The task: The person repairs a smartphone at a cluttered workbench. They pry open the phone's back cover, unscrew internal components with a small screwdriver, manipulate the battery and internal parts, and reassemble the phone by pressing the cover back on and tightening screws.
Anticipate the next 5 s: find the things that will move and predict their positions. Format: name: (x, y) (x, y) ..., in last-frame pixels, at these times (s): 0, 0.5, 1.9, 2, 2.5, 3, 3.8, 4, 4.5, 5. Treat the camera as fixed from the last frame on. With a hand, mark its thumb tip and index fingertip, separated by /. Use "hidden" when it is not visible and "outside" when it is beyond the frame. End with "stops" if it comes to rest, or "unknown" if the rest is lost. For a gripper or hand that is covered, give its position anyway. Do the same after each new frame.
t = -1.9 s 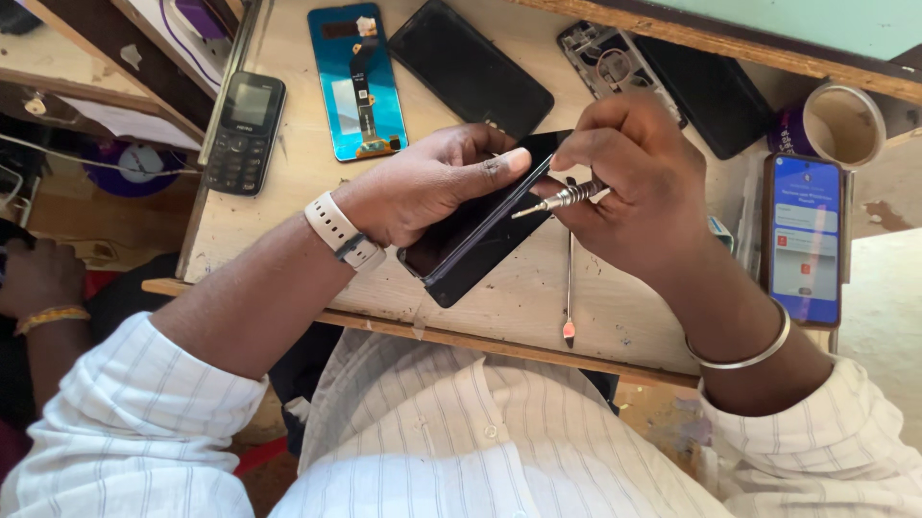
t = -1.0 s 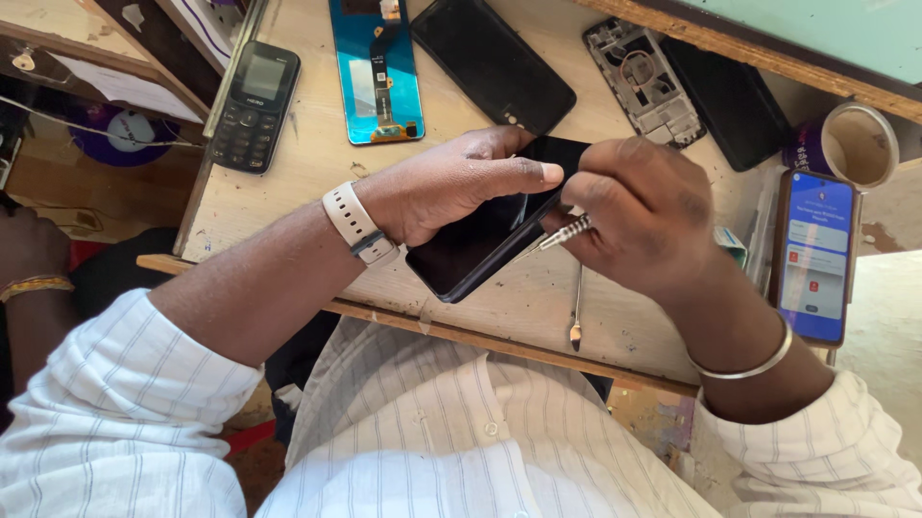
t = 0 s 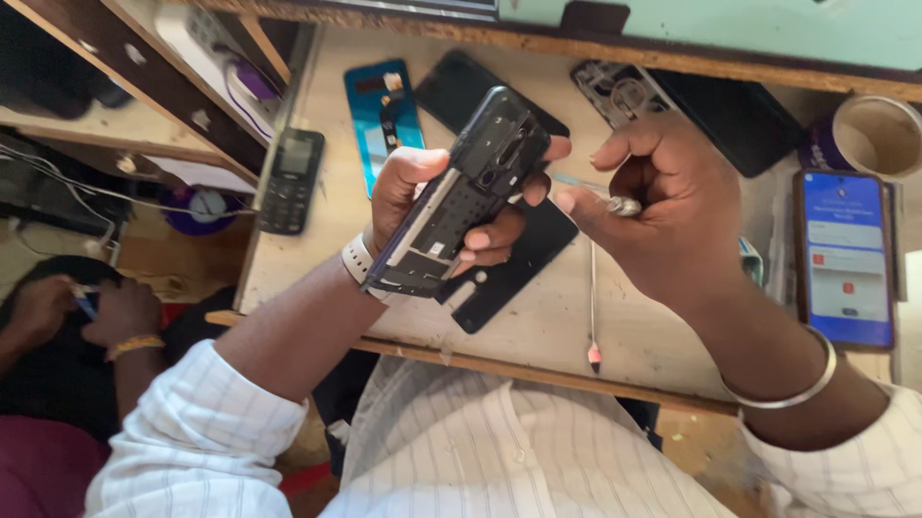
black smartphone with its back cover off: (458, 194) (501, 201) (482, 155) (486, 158) (490, 158) (485, 161) (501, 150) (501, 153) (513, 152) (517, 180)
small silver screwdriver: (622, 206) (629, 158) (558, 180) (561, 184) (528, 185) (521, 183) (674, 119) (586, 193) (588, 175) (599, 183)
left hand: (435, 159)/(554, 153) (471, 140)/(558, 155) (439, 123)/(508, 113) (447, 128)/(512, 117) (444, 120)/(517, 103) (440, 120)/(514, 109) (487, 132)/(517, 107) (490, 134)/(504, 113) (512, 146)/(528, 114) (520, 174)/(533, 138)
right hand: (559, 198)/(599, 162) (582, 175)/(596, 151) (557, 188)/(563, 165) (559, 195)/(563, 175) (543, 217)/(524, 193) (531, 216)/(517, 193) (627, 140)/(615, 142) (540, 218)/(567, 206) (535, 197)/(569, 194) (536, 208)/(570, 200)

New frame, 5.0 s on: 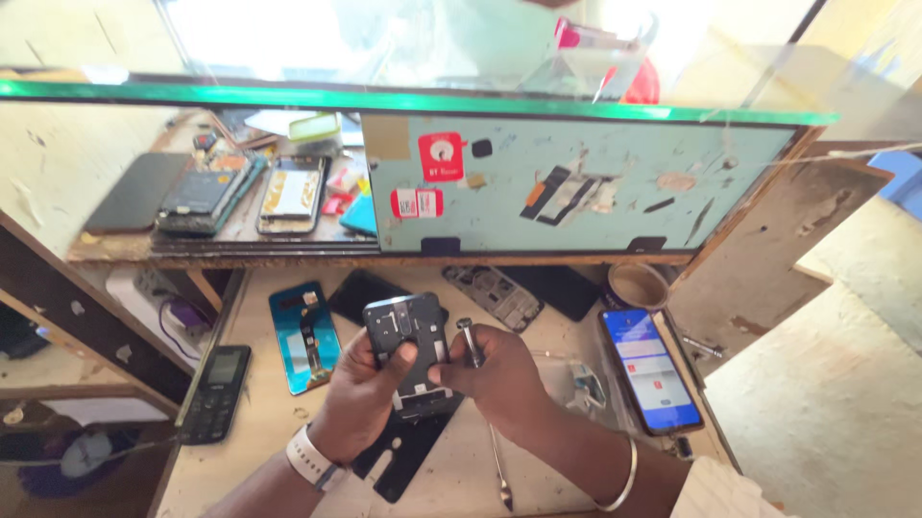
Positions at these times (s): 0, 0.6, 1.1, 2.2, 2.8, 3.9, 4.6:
black smartphone with its back cover off: (412, 354) (414, 354) (417, 347) (428, 359) (420, 363) (435, 382) (424, 371)
small silver screwdriver: (471, 345) (470, 345) (478, 338) (494, 332) (504, 323) (489, 342) (502, 316)
left hand: (413, 349)/(418, 323) (427, 364)/(424, 335) (430, 369)/(420, 341) (442, 373)/(437, 346) (430, 369)/(427, 346) (443, 391)/(445, 371) (433, 378)/(434, 349)
right hand: (431, 373)/(455, 362) (435, 369)/(460, 367) (445, 361)/(460, 356) (451, 356)/(472, 349) (463, 335)/(479, 324) (464, 359)/(471, 350) (473, 336)/(477, 319)

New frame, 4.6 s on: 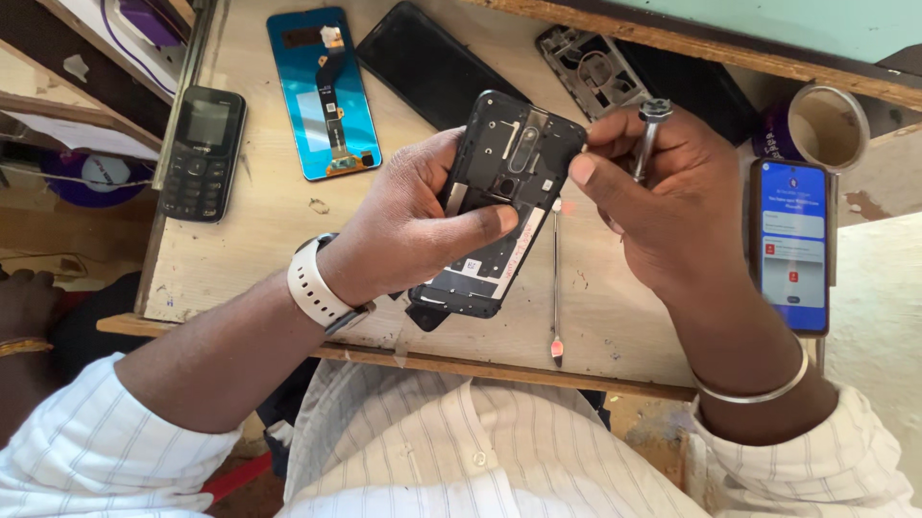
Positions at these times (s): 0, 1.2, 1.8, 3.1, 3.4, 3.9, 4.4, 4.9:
black smartphone with its back cover off: (497, 204) (540, 228) (534, 233) (532, 221) (532, 225) (532, 230) (509, 184) (476, 179)
small silver screwdriver: (645, 147) (681, 262) (676, 288) (597, 263) (587, 277) (586, 300) (672, 251) (677, 161)
left hand: (514, 223)/(522, 177) (499, 235)/(559, 190) (519, 245)/(557, 195) (492, 224)/(524, 182) (493, 230)/(526, 188) (502, 236)/(526, 190) (492, 208)/(515, 174) (451, 124)/(519, 109)
right hand: (583, 167)/(599, 141) (574, 242)/(636, 219) (568, 259)/(627, 244) (550, 218)/(604, 215) (559, 222)/(598, 229) (574, 231)/(589, 240) (579, 222)/(651, 184) (711, 96)/(665, 126)

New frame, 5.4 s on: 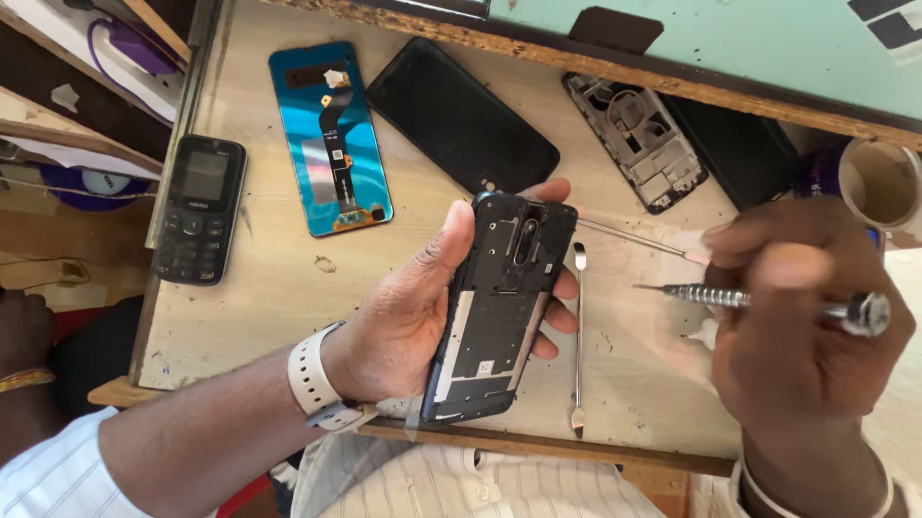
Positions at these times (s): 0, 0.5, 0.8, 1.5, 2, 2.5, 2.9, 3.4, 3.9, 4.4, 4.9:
black smartphone with its back cover off: (498, 308) (500, 311) (503, 313) (501, 316) (493, 337) (484, 354) (481, 360) (482, 357) (480, 360) (486, 349) (470, 331)
small silver screwdriver: (756, 301) (691, 258) (682, 263) (653, 263) (642, 286) (649, 308) (653, 303) (658, 309) (666, 322) (690, 303) (843, 243)
left hand: (451, 204)/(556, 196) (459, 209)/(562, 202) (462, 211)/(564, 204) (462, 212)/(559, 202) (477, 232)/(556, 233) (486, 248)/(560, 251) (481, 243)/(561, 257) (487, 247)/(564, 263) (484, 248)/(564, 271) (479, 240)/(572, 248) (444, 209)/(545, 219)
right hand: (773, 254)/(735, 262) (688, 267)/(768, 237) (672, 268)/(746, 241) (656, 269)/(695, 264) (626, 289)/(648, 278) (622, 319)/(650, 285) (652, 305)/(662, 260) (651, 314)/(666, 275) (642, 322)/(674, 279) (673, 310)/(698, 299) (822, 242)/(856, 229)

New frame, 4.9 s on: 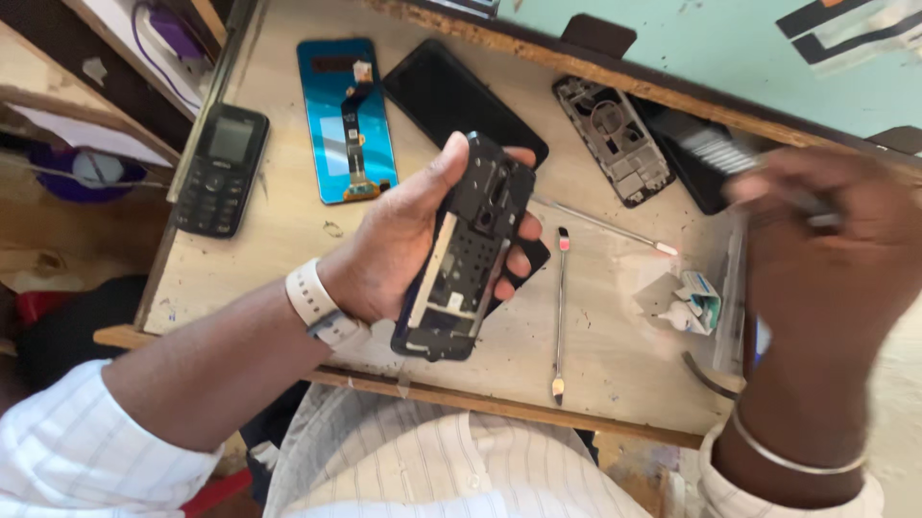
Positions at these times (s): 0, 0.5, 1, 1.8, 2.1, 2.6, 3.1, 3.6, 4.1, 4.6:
black smartphone with its back cover off: (464, 248) (468, 246) (472, 252) (476, 253) (477, 262) (479, 275) (476, 278) (461, 249) (462, 251) (477, 322)
small silver screwdriver: (756, 176) (650, 223) (619, 227) (633, 216) (632, 221) (626, 233) (605, 227) (639, 228) (688, 232) (647, 292)
left hand: (450, 135)/(530, 157) (454, 139)/(544, 188) (450, 148)/(546, 198) (462, 147)/(550, 162) (475, 157)/(549, 165) (487, 174)/(551, 183) (486, 176)/(544, 188) (448, 141)/(527, 179) (454, 144)/(532, 202) (518, 339)/(562, 273)
right hand: (741, 176)/(765, 164) (643, 226)/(660, 214) (616, 237)/(627, 222) (631, 226)/(654, 214) (623, 228)/(643, 219) (615, 242)/(623, 195) (601, 241)/(627, 199) (632, 235)/(647, 221) (670, 227)/(678, 222) (557, 305)/(591, 280)

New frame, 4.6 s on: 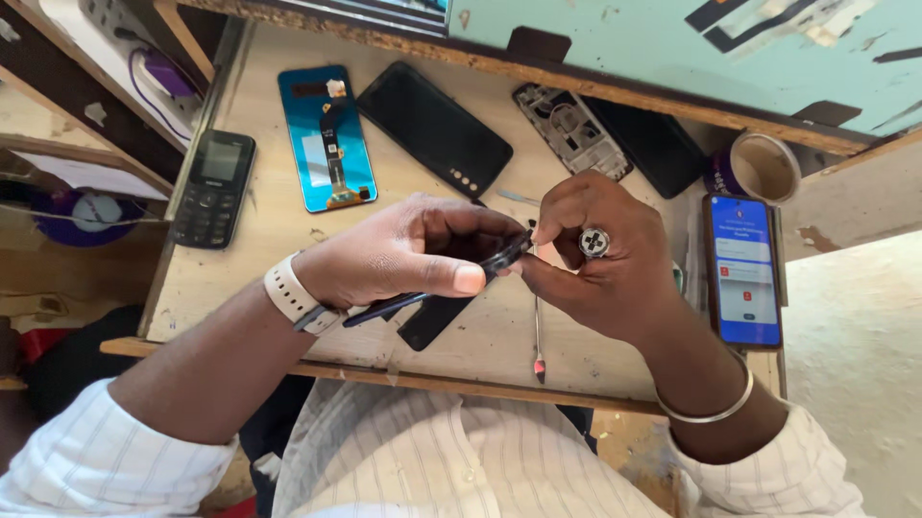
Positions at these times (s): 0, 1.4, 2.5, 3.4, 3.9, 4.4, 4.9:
black smartphone with its back cover off: (447, 283) (462, 285) (451, 308) (441, 267) (492, 235) (485, 244) (467, 239)
small silver screwdriver: (594, 243) (586, 306) (633, 261) (603, 252) (548, 278) (560, 266) (555, 262)
left hand: (477, 284)/(522, 238) (465, 338)/(514, 251) (426, 377)/(505, 276) (370, 195)/(470, 180) (514, 259)/(453, 180) (501, 282)/(442, 198) (489, 280)/(432, 185)
right hand: (519, 265)/(543, 236) (513, 291)/(540, 270) (686, 211)/(630, 229) (573, 258)/(559, 242) (498, 318)/(509, 264) (524, 310)/(517, 253) (527, 292)/(513, 250)

